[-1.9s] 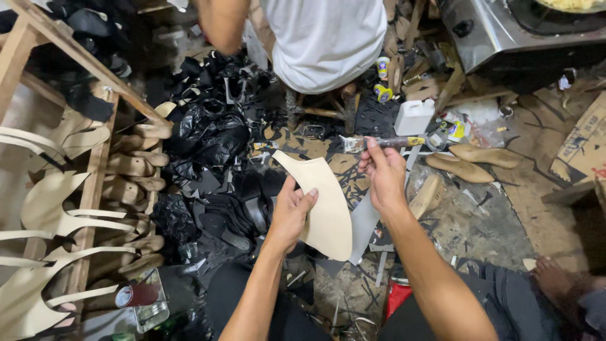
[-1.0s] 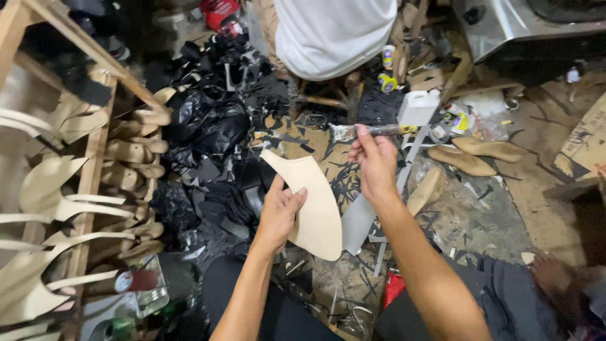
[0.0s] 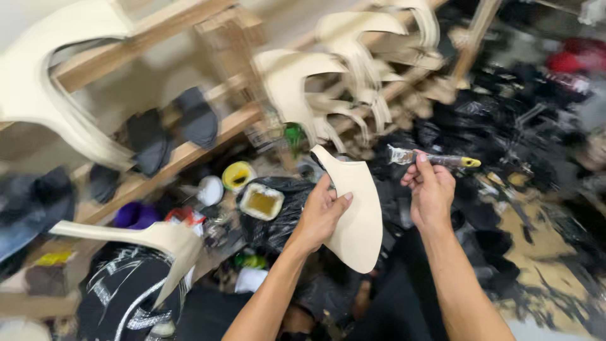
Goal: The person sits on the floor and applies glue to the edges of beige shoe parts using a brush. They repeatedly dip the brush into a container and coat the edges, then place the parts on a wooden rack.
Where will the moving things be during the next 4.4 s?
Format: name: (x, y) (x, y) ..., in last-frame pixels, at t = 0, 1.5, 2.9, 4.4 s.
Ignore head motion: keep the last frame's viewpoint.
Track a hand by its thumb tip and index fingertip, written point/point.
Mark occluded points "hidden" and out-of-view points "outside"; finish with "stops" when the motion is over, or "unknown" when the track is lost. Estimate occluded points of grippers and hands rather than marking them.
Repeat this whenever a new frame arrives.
glue brush with yellow-tipped handle: (434, 159) (251, 211) (272, 220) (303, 208)
beige shoe upper with strap: (355, 208) (239, 273) (241, 251) (253, 259)
left hand: (352, 196)/(349, 168) (227, 254)/(231, 239) (234, 243)/(226, 226) (246, 257)/(245, 243)
right hand: (423, 156)/(415, 156) (239, 222)/(237, 216) (259, 257)/(266, 197) (289, 219)/(286, 215)

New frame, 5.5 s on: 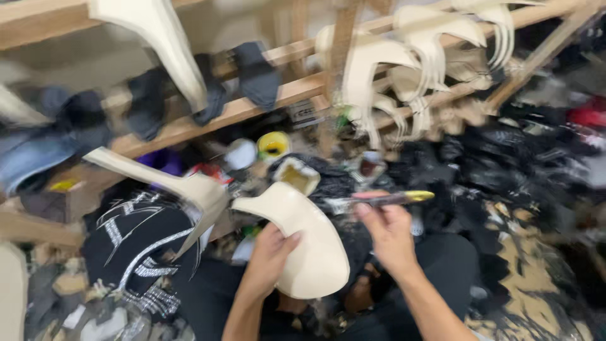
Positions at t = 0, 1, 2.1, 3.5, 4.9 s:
glue brush with yellow-tipped handle: (381, 200) (308, 174) (340, 170) (342, 197) (346, 221)
beige shoe upper with strap: (308, 237) (266, 229) (280, 218) (271, 206) (260, 197)
left hand: (299, 237)/(299, 219) (261, 239)/(263, 226) (282, 227)/(285, 217) (276, 219)/(274, 207) (288, 216)/(281, 205)
right hand: (360, 208)/(355, 199) (305, 181)/(304, 173) (321, 184)/(318, 175) (334, 206)/(332, 197) (332, 218)/(330, 209)

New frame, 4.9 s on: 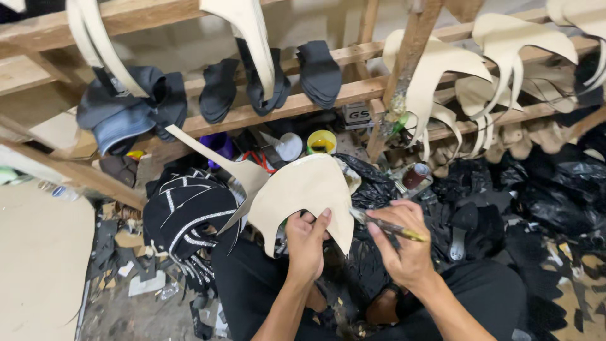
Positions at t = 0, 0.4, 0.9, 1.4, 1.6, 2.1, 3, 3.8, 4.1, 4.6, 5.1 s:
glue brush with yellow-tipped handle: (388, 226) (385, 247) (371, 264) (371, 251) (438, 212) (411, 155) (490, 131) (441, 176) (462, 166) (450, 157) (490, 173)
beige shoe upper with strap: (305, 189) (304, 187) (302, 182) (303, 180) (302, 180) (363, 175) (419, 146) (390, 163) (404, 165) (385, 173) (367, 140)
left hand: (329, 212)/(323, 201) (328, 206)/(323, 200) (325, 202)/(321, 197) (323, 199)/(318, 194) (323, 202)/(318, 193) (335, 223)/(344, 225) (334, 238)/(332, 221) (378, 233)/(381, 223) (369, 267)/(377, 239) (366, 218)/(376, 213) (362, 168)/(368, 160)
right hand: (373, 221)/(373, 212) (368, 239)/(368, 230) (355, 252)/(354, 242) (365, 255)/(362, 245) (408, 213)/(403, 201) (379, 189)/(408, 139) (449, 155)/(483, 112) (425, 173)/(416, 169) (438, 179)/(444, 154) (413, 193)/(451, 140) (460, 195)/(495, 151)

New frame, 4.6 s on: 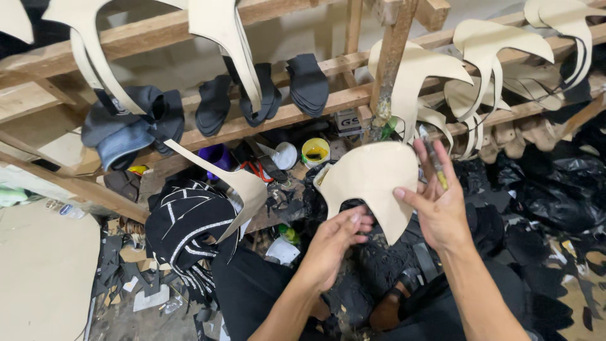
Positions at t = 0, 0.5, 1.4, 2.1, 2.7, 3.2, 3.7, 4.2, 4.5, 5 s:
glue brush with yellow-tipped handle: (433, 157) (470, 170) (567, 73) outside (552, 1) (428, 150) (362, 171) (326, 202) (348, 229) (371, 229)
beige shoe upper with strap: (371, 175) (349, 144) outside outside (318, 11) stops
beige shoe upper with strap: (247, 189) (247, 189) (247, 189) (247, 189) (247, 189) (247, 189) (241, 185) (288, 222) (304, 252) (296, 243)
left hand: (356, 219)/(366, 214) (346, 171)/(352, 163) outside outside outside (289, 240)/(286, 224) (249, 189)/(240, 184) (292, 226)/(288, 206) (247, 197)/(252, 182) (303, 217)/(307, 203)
right hand: (399, 193)/(433, 141) (442, 192)/(474, 150) (515, 101)/(575, 42) outside (506, 35)/outside (405, 167)/(433, 128) (347, 191)/(363, 158) (307, 233)/(327, 174) (328, 261)/(351, 200) (356, 222)/(358, 204)

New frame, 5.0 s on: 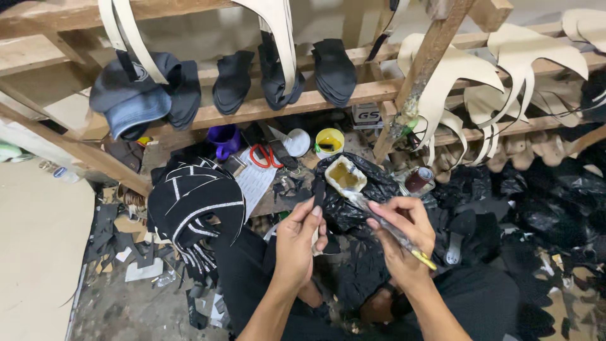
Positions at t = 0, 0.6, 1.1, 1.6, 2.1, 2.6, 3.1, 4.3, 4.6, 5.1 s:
glue brush with yellow-tipped handle: (390, 229) (397, 177) (391, 168) (378, 212) (377, 198) (360, 176) (357, 178) (375, 189) (381, 191) (373, 171)
beige shoe upper with strap: (317, 237) (331, 281) (339, 279) (335, 267) (338, 225) (313, 223) (315, 236) (331, 246) (334, 245) (339, 250)
left hand: (319, 209)/(324, 195) (335, 228)/(340, 210) (336, 232)/(343, 212) (302, 207)/(315, 189) (302, 197)/(321, 190) (305, 220)/(307, 208) (311, 225)/(305, 202) (323, 222)/(322, 197) (325, 220)/(324, 194) (335, 228)/(334, 203)
right hand: (375, 220)/(380, 203) (378, 187)/(372, 184) (376, 179)/(373, 180) (369, 218)/(358, 199) (353, 234)/(374, 179) (353, 182)/(355, 178) (356, 186)/(363, 185) (359, 199)/(356, 193) (367, 199)/(364, 191) (357, 183)/(353, 178)

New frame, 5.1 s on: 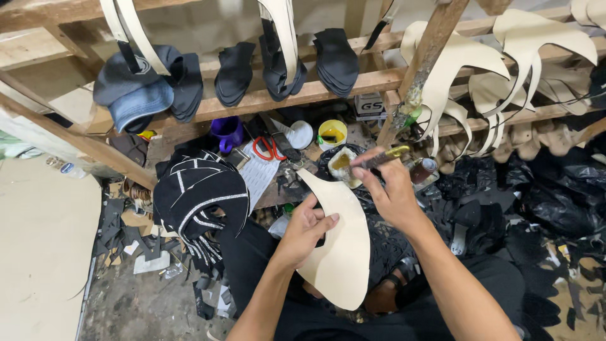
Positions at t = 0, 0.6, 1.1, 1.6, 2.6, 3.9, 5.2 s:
glue brush with yellow-tipped handle: (376, 160) (360, 165) (392, 158) (377, 165) (421, 172) (393, 179) (370, 166)
beige shoe upper with strap: (343, 239) (319, 221) (328, 218) (334, 220) (353, 203) (337, 207) (307, 180)
left hand: (339, 218)/(338, 193) (311, 219)/(312, 200) (324, 212)/(322, 195) (331, 213)/(329, 192) (348, 213)/(345, 196) (330, 213)/(334, 212) (305, 195)/(307, 184)
right hand: (360, 173)/(356, 167) (358, 172)/(358, 167) (377, 174)/(375, 168) (366, 181)/(365, 173) (402, 182)/(399, 175) (383, 184)/(378, 172) (365, 173)/(366, 167)

